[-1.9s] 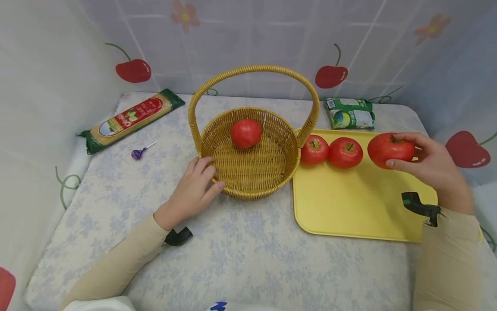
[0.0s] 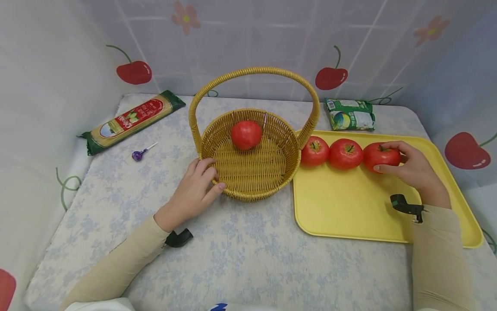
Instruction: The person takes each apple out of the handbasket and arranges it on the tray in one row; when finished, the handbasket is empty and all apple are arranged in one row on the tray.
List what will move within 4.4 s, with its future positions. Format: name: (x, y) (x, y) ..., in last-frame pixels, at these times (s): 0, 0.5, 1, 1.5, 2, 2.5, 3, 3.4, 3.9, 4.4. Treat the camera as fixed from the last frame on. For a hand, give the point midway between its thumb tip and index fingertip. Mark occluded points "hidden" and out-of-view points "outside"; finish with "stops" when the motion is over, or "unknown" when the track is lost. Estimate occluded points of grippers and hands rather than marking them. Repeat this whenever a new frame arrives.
right hand: (379, 156) (376, 157) (376, 157) (381, 152) (395, 141) (375, 146) (336, 155) (307, 160) (268, 151) (246, 128)

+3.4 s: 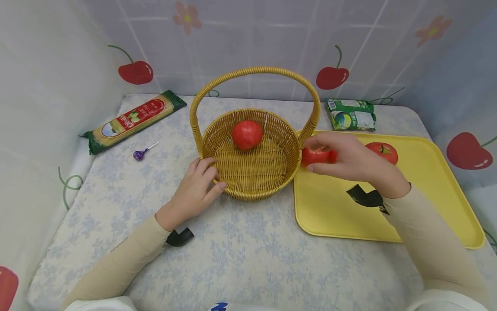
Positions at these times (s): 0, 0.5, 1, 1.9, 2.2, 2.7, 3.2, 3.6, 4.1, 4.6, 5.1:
right hand: (308, 159) (269, 150) (247, 128) (242, 130) (241, 129) (241, 127) (240, 128) (239, 132) (240, 132) (240, 131) (243, 130)

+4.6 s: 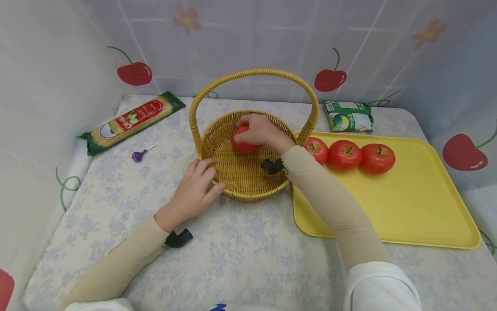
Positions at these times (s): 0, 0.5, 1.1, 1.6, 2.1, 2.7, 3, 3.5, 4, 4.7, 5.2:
red apple: (245, 138) (248, 135) (267, 141) (305, 153) (359, 151) (403, 149) (415, 149) (419, 152) (414, 158) (411, 161) (410, 163)
right hand: (239, 132) (242, 131) (264, 139) (305, 150) (362, 146) (408, 140) (419, 139) (423, 141) (415, 151) (410, 154) (412, 162)

